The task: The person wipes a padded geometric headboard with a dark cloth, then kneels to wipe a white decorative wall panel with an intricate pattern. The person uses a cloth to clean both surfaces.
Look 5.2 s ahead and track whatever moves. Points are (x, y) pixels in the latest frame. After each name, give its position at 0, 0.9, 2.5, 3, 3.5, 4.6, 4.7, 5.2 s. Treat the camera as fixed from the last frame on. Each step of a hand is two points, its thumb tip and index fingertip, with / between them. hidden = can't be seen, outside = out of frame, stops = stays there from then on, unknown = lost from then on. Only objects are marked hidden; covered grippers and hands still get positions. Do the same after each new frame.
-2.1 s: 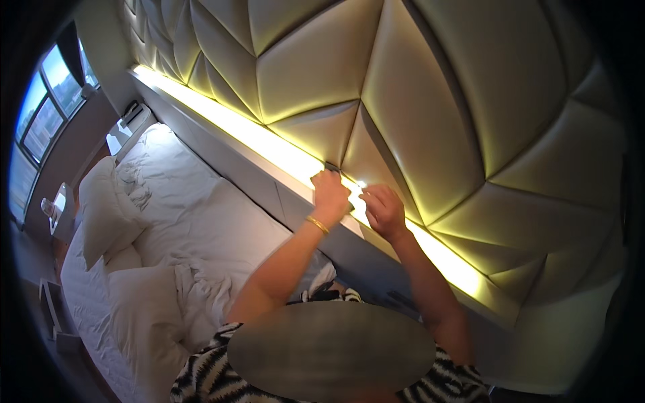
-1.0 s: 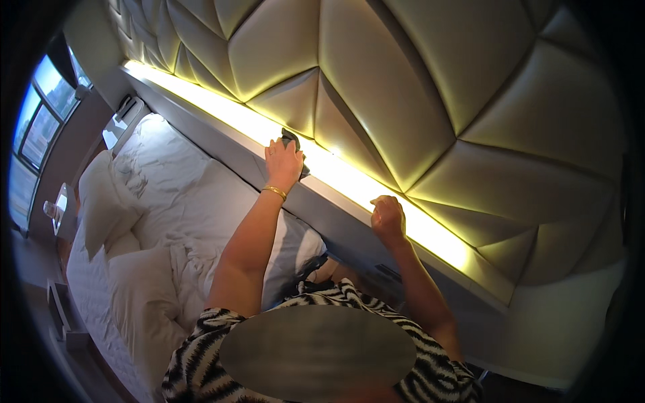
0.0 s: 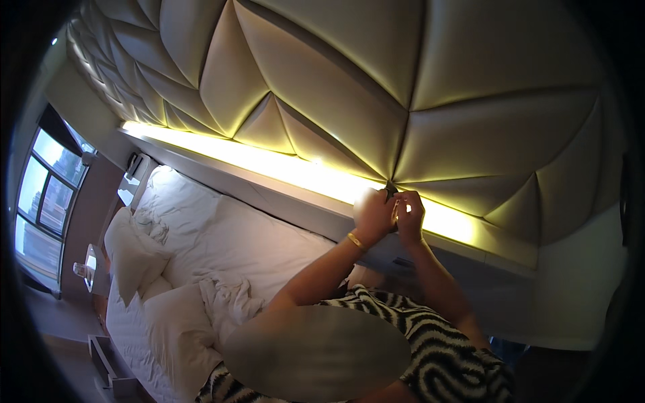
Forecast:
dark gray cloth: (390, 193) (337, 157) (359, 160) (417, 126) (390, 177) (425, 187) (446, 185) (496, 188)
left hand: (393, 211)/(390, 202) (332, 150)/(323, 133) (381, 181)/(362, 159) (404, 148)/(400, 125) (389, 192)/(395, 184) (413, 194)/(422, 188) (429, 194)/(440, 186) (477, 198)/(493, 184)
right hand: (402, 201)/(398, 196) (395, 202)/(391, 199) (386, 178)/(381, 165) (442, 137)/(434, 114) (400, 191)/(398, 179) (440, 197)/(439, 187) (461, 196)/(460, 188) (501, 199)/(515, 190)

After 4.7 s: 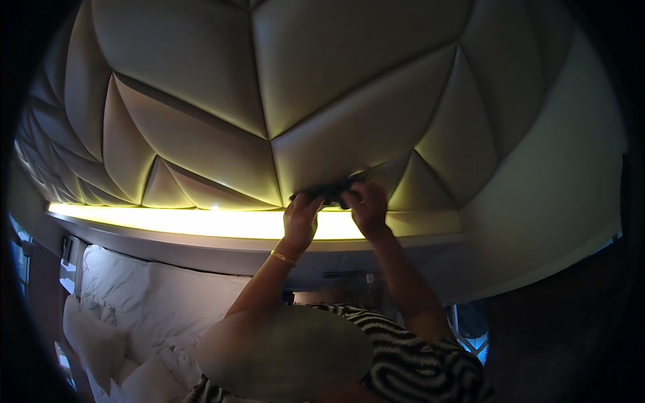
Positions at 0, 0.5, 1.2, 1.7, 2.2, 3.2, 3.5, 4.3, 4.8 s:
dark gray cloth: (331, 192) (383, 177) (401, 162) (413, 180) (417, 195) (284, 220) (284, 220) (241, 220) (203, 219)
left hand: (318, 206)/(325, 195) (366, 193)/(377, 175) (378, 182)/(393, 164) (396, 199)/(410, 179) (399, 209)/(414, 195) (275, 233)/(277, 215) (270, 233)/(269, 217) (250, 232)/(244, 212) (218, 226)/(204, 214)
right hand: (349, 197)/(344, 190) (393, 184)/(403, 172) (408, 173)/(414, 158) (411, 187)/(424, 174) (413, 197)/(430, 189) (306, 231)/(303, 225) (303, 229)/(306, 214) (287, 228)/(275, 220) (283, 230)/(276, 226)

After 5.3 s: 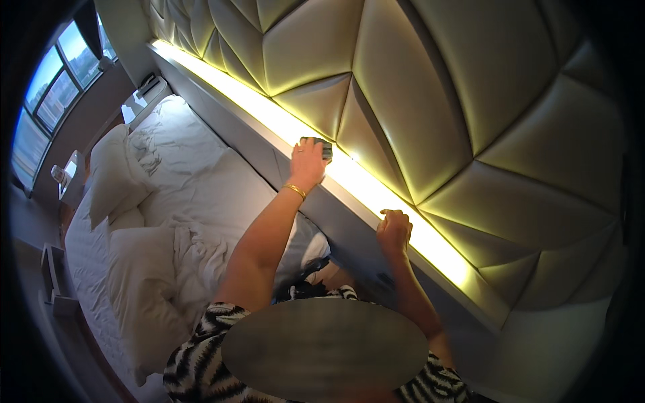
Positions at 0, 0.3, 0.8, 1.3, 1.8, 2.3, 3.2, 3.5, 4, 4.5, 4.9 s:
dark gray cloth: (321, 149) (365, 181) (336, 151) (312, 142) (339, 184) (308, 148) (287, 119) (305, 131) (336, 101) (290, 106) (323, 101)
left hand: (328, 159)/(324, 147) (361, 191)/(362, 176) (343, 166)/(337, 149) (320, 151)/(310, 141) (342, 195)/(337, 177) (315, 150)/(301, 140) (296, 125)/(279, 111) (300, 129)/(292, 122) (344, 96)/(315, 92) (298, 105)/(282, 109) (335, 99)/(310, 97)
right hand: (385, 222)/(384, 215) (387, 224)/(385, 216) (386, 224)/(385, 215) (385, 223)/(384, 214) (388, 225)/(386, 216) (389, 225)/(387, 216) (334, 211)/(333, 189) (339, 211)/(334, 189) (352, 168)/(344, 156) (350, 119)/(345, 112) (350, 122)/(344, 114)

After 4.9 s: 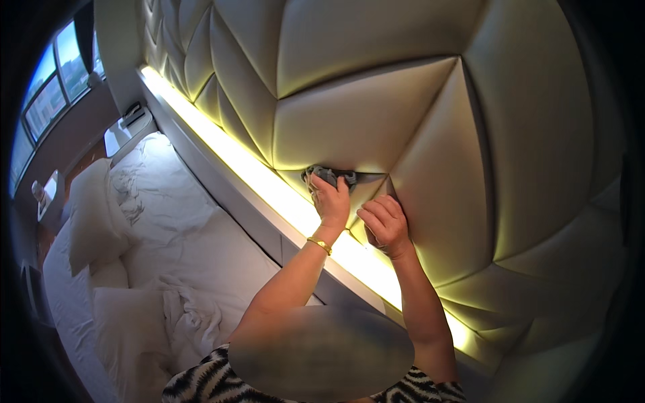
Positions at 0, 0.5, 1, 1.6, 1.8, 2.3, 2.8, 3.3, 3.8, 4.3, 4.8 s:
dark gray cloth: (329, 178) (372, 199) (391, 222) (432, 233) (421, 249) (448, 253) (416, 259) (427, 315) outside outside outside
left hand: (343, 178)/(314, 173) (382, 222)/(379, 201) (394, 239)/(397, 221) (426, 234)/(441, 216) (433, 271)/(451, 262) (460, 278)/(479, 271) (421, 284)/(439, 284) (423, 318)/(442, 302) outside outside outside
right hand: (369, 219)/(365, 211) (390, 235)/(387, 228) (407, 250)/(409, 241) (445, 267)/(451, 258) (451, 271)/(456, 264) (475, 281)/(485, 277) (436, 287)/(444, 285) (427, 323)/(443, 318) outside outside outside

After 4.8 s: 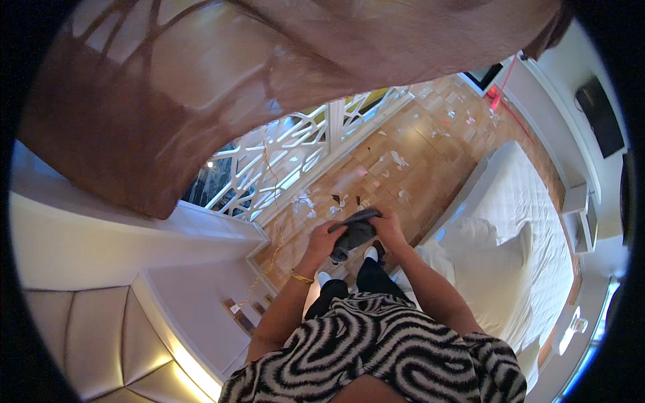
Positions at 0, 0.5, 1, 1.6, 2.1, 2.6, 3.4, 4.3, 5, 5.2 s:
dark gray cloth: (353, 233) (354, 213) (325, 181) (298, 136) (299, 126) (309, 130) (299, 141) (318, 140) (323, 119) (317, 112)
left hand: (343, 227)/(342, 225) (345, 203)/(341, 206) (306, 190)/(305, 189) (290, 160)/(277, 156) (289, 152)/(280, 146) (291, 162)/(283, 151) stops
right hand: (366, 221)/(364, 210) (358, 205)/(354, 203) (335, 169)/(333, 170) (296, 141)/(291, 130) (298, 132)/(294, 124) (307, 140)/(301, 133) (301, 143)/(302, 132) (319, 139)/(316, 131) (329, 118)/(330, 108) (319, 115)/(315, 106)

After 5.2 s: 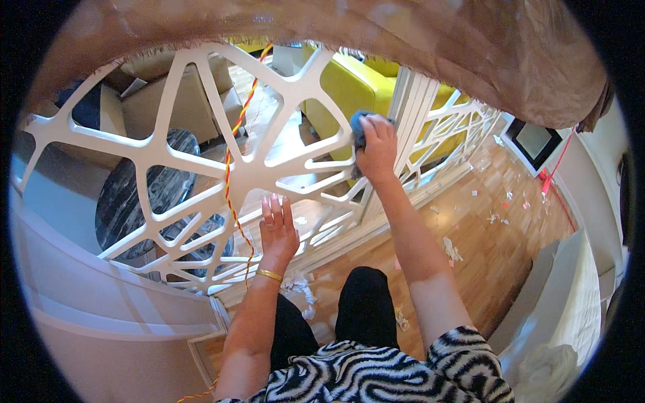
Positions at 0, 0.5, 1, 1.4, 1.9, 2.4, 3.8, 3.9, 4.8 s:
dark gray cloth: (365, 133) (337, 147) (281, 177) (274, 148) (237, 162) (221, 164) (135, 142) (153, 151) (192, 197)
left hand: (290, 229)/(286, 200) (290, 228)/(284, 199) (293, 226)/(289, 198) (295, 231)/(290, 200) (273, 227)/(268, 212) (243, 211)/(231, 189) (225, 223)/(215, 207) (197, 230)/(177, 215) (181, 232)/(156, 211)
right hand: (366, 141)/(364, 120) (332, 163)/(338, 136) (281, 183)/(275, 158) (266, 167)/(256, 146) (232, 181)/(216, 158) (239, 162)/(221, 136) (146, 168)/(118, 148) (162, 173)/(135, 159) (201, 220)/(183, 201)

